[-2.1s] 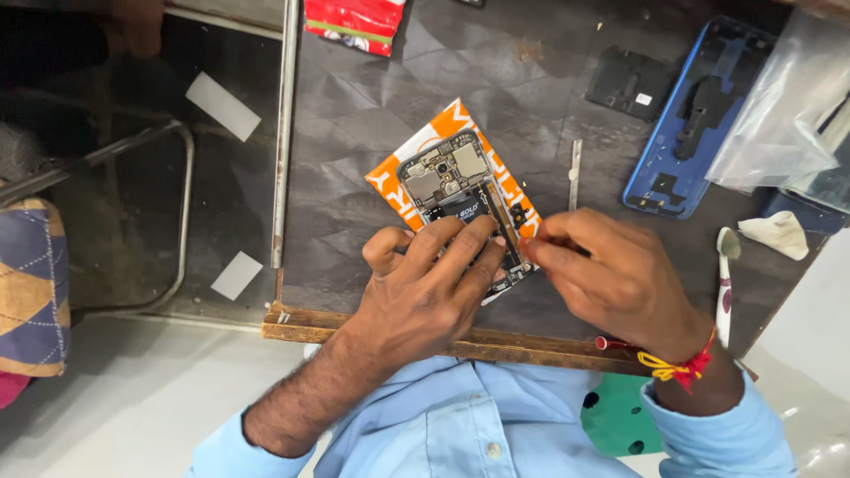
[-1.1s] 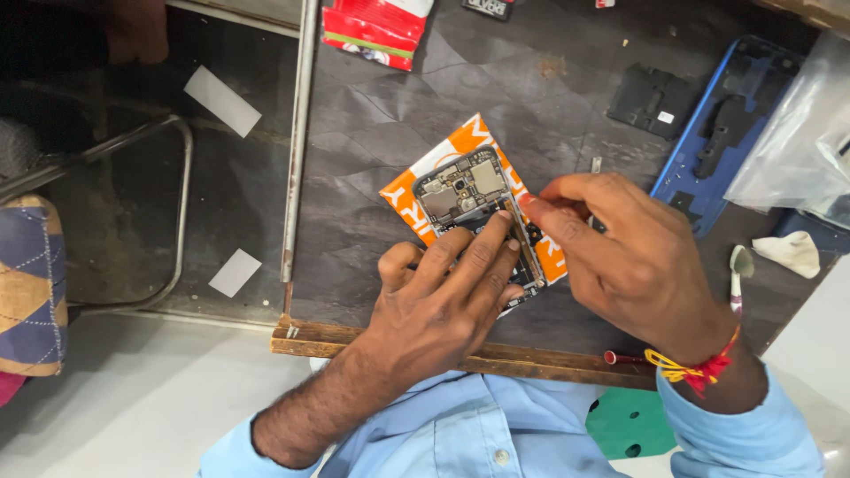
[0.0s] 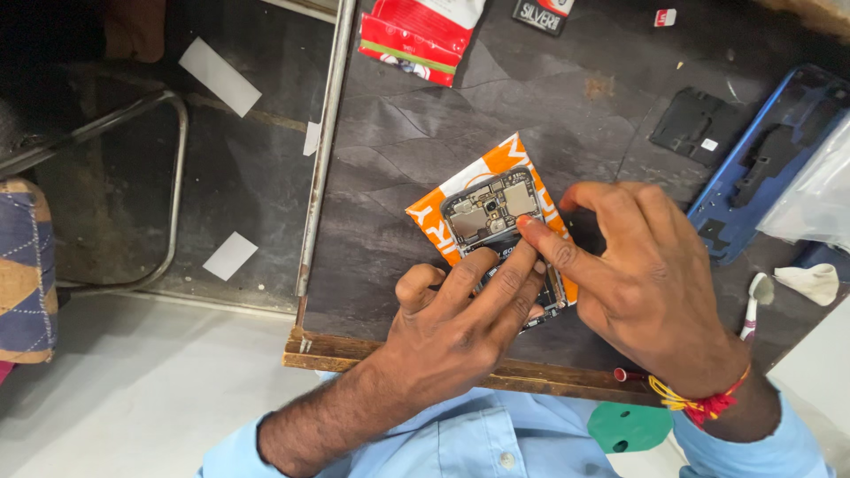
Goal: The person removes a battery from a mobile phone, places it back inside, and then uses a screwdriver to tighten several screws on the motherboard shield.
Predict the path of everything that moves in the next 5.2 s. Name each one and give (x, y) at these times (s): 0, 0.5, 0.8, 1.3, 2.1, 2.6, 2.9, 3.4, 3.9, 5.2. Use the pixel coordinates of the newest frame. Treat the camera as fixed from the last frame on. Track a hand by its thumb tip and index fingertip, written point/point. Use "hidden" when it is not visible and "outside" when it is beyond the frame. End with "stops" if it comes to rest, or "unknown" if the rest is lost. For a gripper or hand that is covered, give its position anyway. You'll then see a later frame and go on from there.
opened smartphone with exposed motherboard: (506, 248) (507, 249) (507, 251) (512, 249) (512, 245) (512, 250) (511, 253) (511, 256) (516, 264) (511, 254)
left hand: (533, 312)/(532, 269) (533, 310)/(534, 272) (533, 311)/(534, 271) (515, 315)/(532, 277) (517, 311)/(528, 276) (518, 314)/(528, 276) (526, 312)/(530, 271) (534, 318)/(533, 274) (505, 352)/(501, 316) (505, 350)/(492, 298)
right hand: (577, 264)/(521, 217) (601, 255)/(536, 221) (583, 270)/(529, 223) (574, 278)/(523, 241) (571, 268)/(521, 225) (609, 270)/(551, 228) (582, 265)/(534, 226) (591, 269)/(542, 226) (614, 293)/(562, 254) (535, 290)/(478, 247)

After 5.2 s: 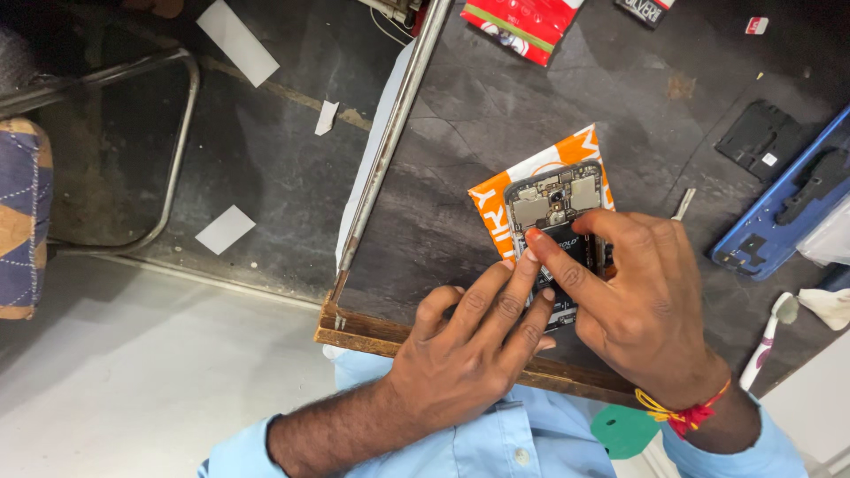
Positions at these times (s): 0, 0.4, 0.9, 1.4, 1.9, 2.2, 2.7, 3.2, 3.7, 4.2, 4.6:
right hand: (582, 284)/(535, 235) (575, 280)/(531, 229) (570, 284)/(533, 240) (569, 284)/(530, 238) (586, 285)/(544, 240) (586, 286)/(538, 239) (586, 287)/(536, 239) (561, 284)/(531, 235) (606, 280)/(564, 234) (592, 288)/(539, 236) (590, 288)/(539, 235)

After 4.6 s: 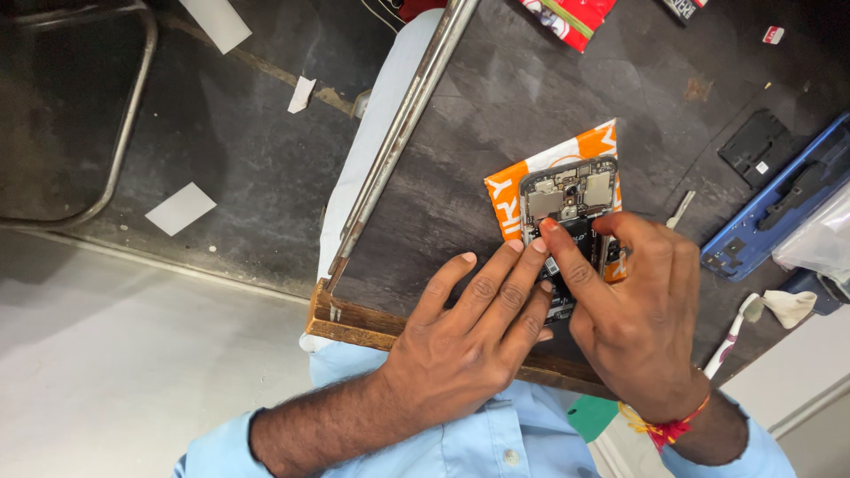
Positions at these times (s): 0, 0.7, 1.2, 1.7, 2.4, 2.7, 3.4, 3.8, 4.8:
left hand: (545, 335)/(540, 283) (543, 336)/(538, 284) (544, 335)/(537, 285) (534, 326)/(535, 283) (532, 325)/(540, 282) stops
right hand: (592, 281)/(549, 227) (592, 283)/(542, 232) (623, 271)/(595, 222) (585, 272)/(556, 242) (583, 274)/(553, 236) (580, 274)/(552, 236) (564, 281)/(550, 238) (589, 283)/(558, 244) (591, 285)/(545, 238)

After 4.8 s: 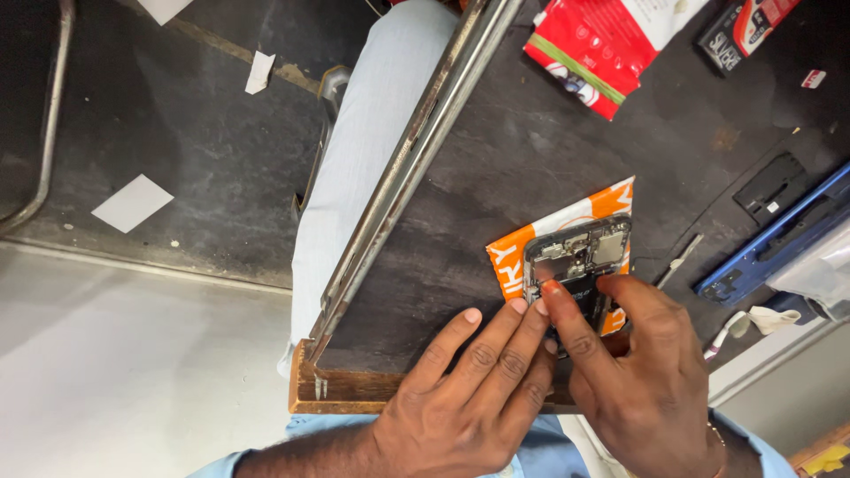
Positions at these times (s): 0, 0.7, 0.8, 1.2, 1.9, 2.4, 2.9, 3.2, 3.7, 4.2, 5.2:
opened smartphone with exposed motherboard: (574, 279) (570, 280) (567, 280) (559, 286) (572, 290) (579, 291) (568, 284) (559, 271) (532, 272) (529, 277) (525, 281)
black phone battery: (571, 300) (567, 303) (563, 302) (555, 307) (554, 304) (556, 300) (548, 296) (541, 286) (510, 291) (497, 298) (497, 302)
left hand: (531, 390)/(539, 340) (526, 385)/(536, 338) (528, 384)/(535, 339) (540, 386)/(539, 339) (547, 370)/(558, 330) (551, 361)/(565, 326) (548, 340)/(562, 289) (544, 324)/(552, 277) (515, 318)/(545, 273) (513, 289)/(552, 274) (523, 297)/(553, 278)
right hand: (595, 335)/(550, 292) (585, 339)/(537, 292) (582, 338)/(533, 292) (588, 347)/(581, 314) (588, 349)/(597, 344) (571, 354)/(570, 334) (558, 347)/(564, 325) (551, 340)/(555, 318) (541, 358)/(535, 318) (530, 364)/(521, 325) (529, 366)/(519, 329)

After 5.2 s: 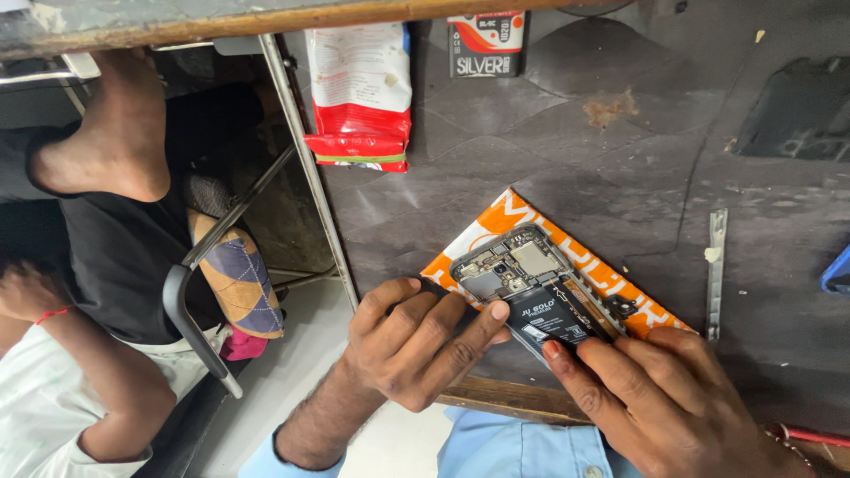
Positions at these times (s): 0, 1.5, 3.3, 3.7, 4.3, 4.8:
opened smartphone with exposed motherboard: (535, 301) (503, 281) hidden (645, 335) (547, 349) (575, 352)
black phone battery: (546, 323) (524, 295) hidden hidden (571, 361) (592, 368)
left hand: (504, 321)/(505, 302) (449, 302)/(439, 303) (610, 175)/(621, 161) (576, 329)/(572, 323) (597, 430)/(543, 371) (597, 433)/(557, 380)
right hand: (587, 401)/(559, 355) (573, 358)/(535, 327) unknown

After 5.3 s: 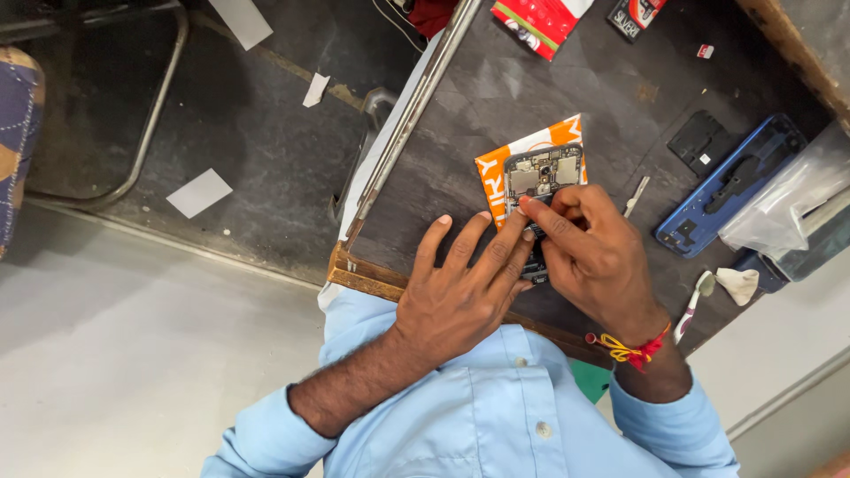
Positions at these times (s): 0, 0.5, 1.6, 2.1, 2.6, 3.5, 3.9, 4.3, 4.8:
left hand: (526, 284)/(523, 232) (525, 276)/(522, 229) (526, 275)/(520, 229) (525, 273)/(521, 227) (524, 273)/(519, 228) (521, 269)/(520, 224) (519, 268)/(519, 226) (508, 261)/(515, 222) (520, 272)/(518, 224)

